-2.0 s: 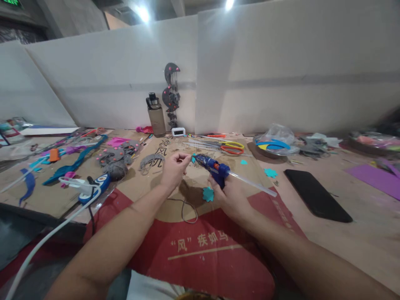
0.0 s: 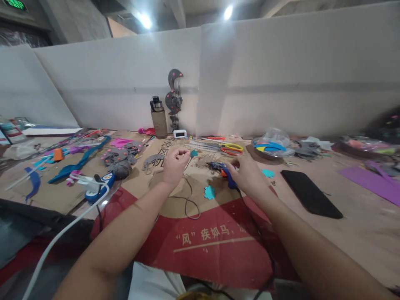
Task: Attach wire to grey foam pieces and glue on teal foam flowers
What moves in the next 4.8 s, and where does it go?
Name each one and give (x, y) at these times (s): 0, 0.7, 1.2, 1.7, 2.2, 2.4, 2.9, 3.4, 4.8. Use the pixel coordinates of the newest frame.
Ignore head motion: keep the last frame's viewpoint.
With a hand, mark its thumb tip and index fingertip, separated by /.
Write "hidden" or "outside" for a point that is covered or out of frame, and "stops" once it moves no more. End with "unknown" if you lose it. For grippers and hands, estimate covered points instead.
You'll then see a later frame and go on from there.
small teal foam flower on grey string: (194, 153) (194, 154) (197, 155) (198, 158) (197, 159) (198, 160) (198, 161) (196, 160) (177, 144)
left hand: (189, 153)/(190, 154) (190, 153)/(191, 154) (196, 154)/(194, 156) (196, 156)/(195, 158) (196, 157)/(195, 159) (197, 157)/(196, 160) (200, 158)/(200, 158) (197, 156)/(196, 159) (174, 140)/(172, 146)
right hand: (224, 164)/(230, 168) (197, 155)/(201, 154) (198, 157)/(199, 159) (198, 156)/(201, 160) (199, 157)/(201, 154) (200, 157)/(200, 158) (201, 157)/(201, 158) (199, 160)/(202, 156) (223, 164)/(226, 166)

